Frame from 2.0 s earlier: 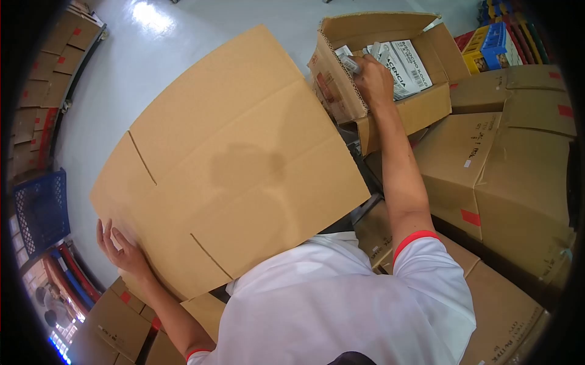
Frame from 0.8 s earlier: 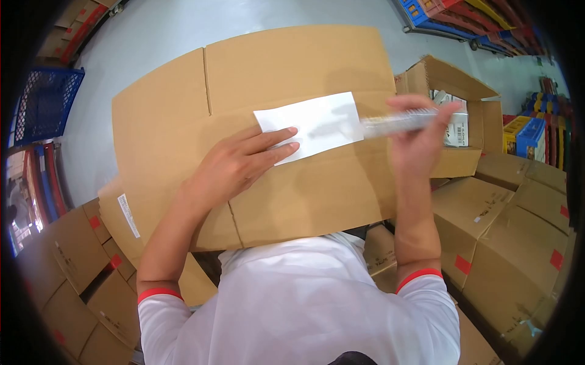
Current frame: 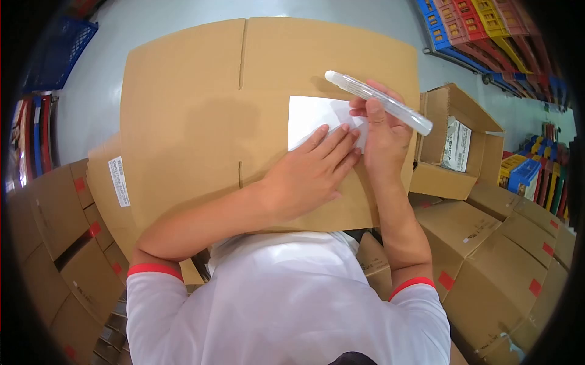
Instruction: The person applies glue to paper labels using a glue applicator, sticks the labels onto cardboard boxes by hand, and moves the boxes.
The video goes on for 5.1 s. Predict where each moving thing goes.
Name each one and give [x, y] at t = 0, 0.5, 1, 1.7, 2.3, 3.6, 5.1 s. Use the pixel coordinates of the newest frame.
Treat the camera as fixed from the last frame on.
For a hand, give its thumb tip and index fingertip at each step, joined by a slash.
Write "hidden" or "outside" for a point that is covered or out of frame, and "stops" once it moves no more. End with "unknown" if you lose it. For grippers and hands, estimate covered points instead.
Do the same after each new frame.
clear glue applicator tube: [378, 101] [337, 133] [325, 85] [334, 78] [426, 108] [370, 141] [432, 164]
white paper biscuit label: [327, 125] [331, 120] [325, 122] [332, 124] [339, 126] [339, 125] [330, 127]
left hand: [341, 190]/[354, 151] [338, 194]/[344, 167] [343, 192]/[351, 158] unknown
right hand: [368, 99]/[369, 84] [313, 146]/[310, 135] [295, 99]/[302, 92] [307, 86]/[313, 79] [412, 104]/[413, 101] [340, 142]/[345, 136] [406, 159]/[412, 151]

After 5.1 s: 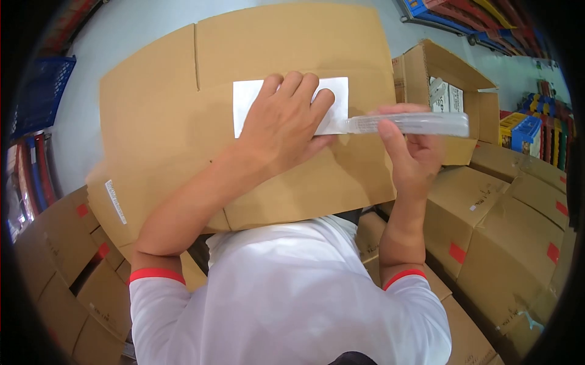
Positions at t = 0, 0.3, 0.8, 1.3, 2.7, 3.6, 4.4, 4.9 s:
clear glue applicator tube: [409, 124] [378, 98] [344, 82] [390, 85] [335, 87] [302, 136] [411, 118] [398, 119]
white paper biscuit label: [291, 107] [234, 31] [209, 41] [312, 98] [308, 105] stops
left hand: [316, 134]/[320, 101] [262, 51]/[240, 31] [150, 42]/[162, 13] [263, 103]/[248, 100] [252, 117]/[249, 78] [254, 185]/[257, 144] [361, 198]/[376, 148] [103, 165]/[100, 163]
right hand: [377, 123]/[382, 114] [353, 99]/[354, 88] [310, 60]/[306, 69] [369, 92]/[373, 89] [334, 99]/[340, 89] [304, 149]/[305, 131] [429, 110]/[419, 96] [405, 107]/[403, 93]

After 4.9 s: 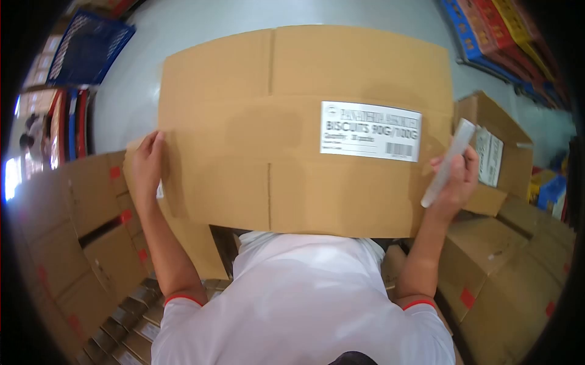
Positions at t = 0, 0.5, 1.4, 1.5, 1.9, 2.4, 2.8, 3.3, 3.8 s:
clear glue applicator tube: [448, 163] [433, 127] [483, 140] [477, 138] [475, 131] [482, 133] [477, 131] [473, 126] [463, 145]
white paper biscuit label: [370, 131] [153, 126] [153, 178] stops
flattened cardboard box: [304, 130] [168, 144] [263, 246] stops
left hand: [157, 137]/[151, 134] [124, 229]/[127, 226] [127, 147]/[107, 143] [129, 127]/[108, 120] [165, 97]/[156, 80] [173, 102]/[166, 86] [173, 98]/[169, 83] [179, 96]/[178, 82] [183, 98]/[182, 84]
right hand: [456, 154]/[456, 141] [454, 113]/[431, 80] [476, 143]/[481, 143] [471, 142]/[477, 143] [460, 133]/[476, 132] [469, 132]/[482, 131] [467, 132]/[478, 130] [461, 126]/[476, 124] [460, 148]/[460, 145]

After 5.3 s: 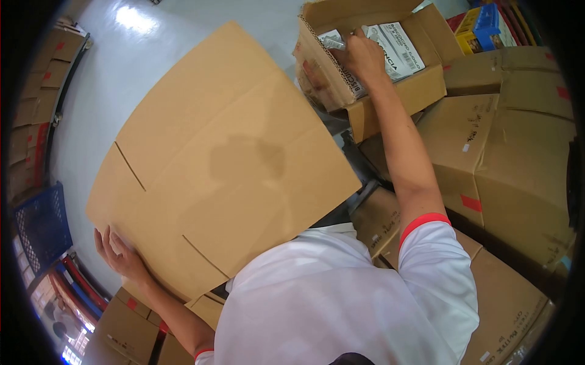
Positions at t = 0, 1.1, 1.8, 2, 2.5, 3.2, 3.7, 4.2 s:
clear glue applicator tube: [336, 45] [341, 38] [263, 193] [282, 114] [198, 119] [184, 192] [161, 172] [161, 156]
white paper biscuit label: [341, 58] [336, 50] [189, 162] [192, 173] [179, 190] [199, 174] [195, 178] [200, 176]
left hand: [111, 235]/[106, 228] [112, 238]/[107, 229] [197, 197]/[199, 187] [191, 208]/[193, 203] [183, 207]/[185, 197] [272, 217]/[251, 184] [271, 214]/[250, 182] [272, 212]/[254, 174]
right hand: [333, 51]/[342, 38] [337, 44]/[347, 36] [228, 183]/[222, 168] [281, 103]/[260, 92] [184, 125]/[185, 109] [185, 210]/[176, 200] [162, 192]/[160, 183] [158, 179]/[162, 167]

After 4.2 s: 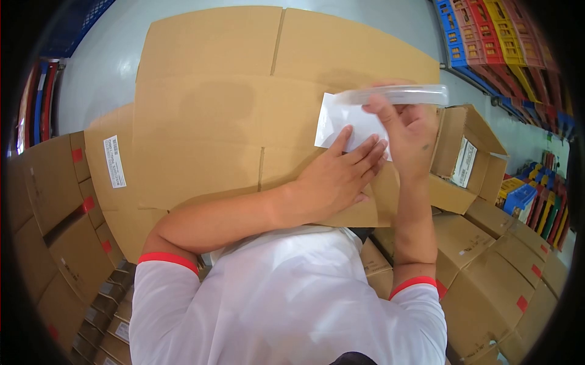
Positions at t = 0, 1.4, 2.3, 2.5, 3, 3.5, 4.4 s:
clear glue applicator tube: [395, 95] [446, 136] [407, 146] [378, 140] [426, 158] [448, 175] [417, 150]
white paper biscuit label: [353, 125] [358, 129] [361, 129] [362, 128] [362, 129] [370, 132] [333, 51]
left hand: [365, 199]/[376, 163] [365, 195]/[389, 157] [340, 124]/[348, 117] [338, 123]/[348, 117] [342, 130]/[350, 121] [352, 136]/[361, 126] [323, 45]/[314, 7]
right hand: [365, 99]/[368, 93] [434, 129]/[435, 127] [384, 138]/[387, 134] [349, 142]/[354, 136] [405, 153]/[408, 151] [440, 167]/[439, 167] [411, 120]/[395, 112]

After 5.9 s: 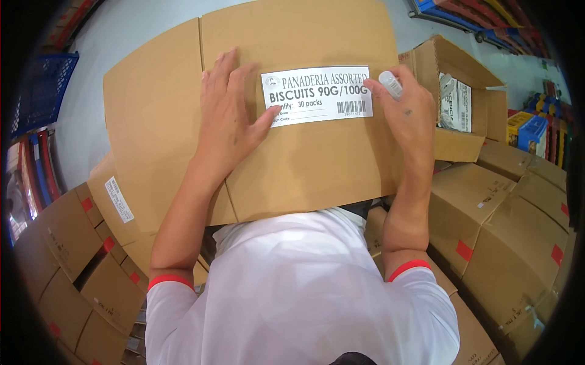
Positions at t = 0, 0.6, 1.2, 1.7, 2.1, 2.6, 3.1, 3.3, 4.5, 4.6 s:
clear glue applicator tube: [391, 85] [366, 83] [330, 70] [332, 107] [413, 104] [422, 111] [398, 105] [407, 97] [461, 84] [453, 82]
white paper biscuit label: [317, 95] [317, 95] [317, 95] [317, 95] [317, 95] [317, 95] [316, 93] [292, 86] [121, 202] [121, 202]
flattened cardboard box: [255, 112] [255, 112] [255, 112] [255, 112] [255, 112] [255, 112] [251, 113] [229, 116] [171, 252] [171, 252]
left hand: [272, 103]/[263, 73] [263, 110]/[260, 73] [253, 99]/[252, 63] [261, 171]/[265, 132] [338, 124]/[328, 62] [354, 203]/[368, 150] [111, 148]/[110, 147] [93, 163]/[96, 166] [93, 184]/[79, 187] [84, 158]/[70, 156]
right hand: [371, 81]/[387, 78] [368, 95]/[372, 74] [335, 86]/[338, 71] [333, 118]/[338, 97] [419, 90]/[416, 78] [435, 96]/[425, 81] [407, 90]/[401, 79] [413, 81]/[400, 63] [451, 83]/[459, 89] [441, 82]/[451, 89]

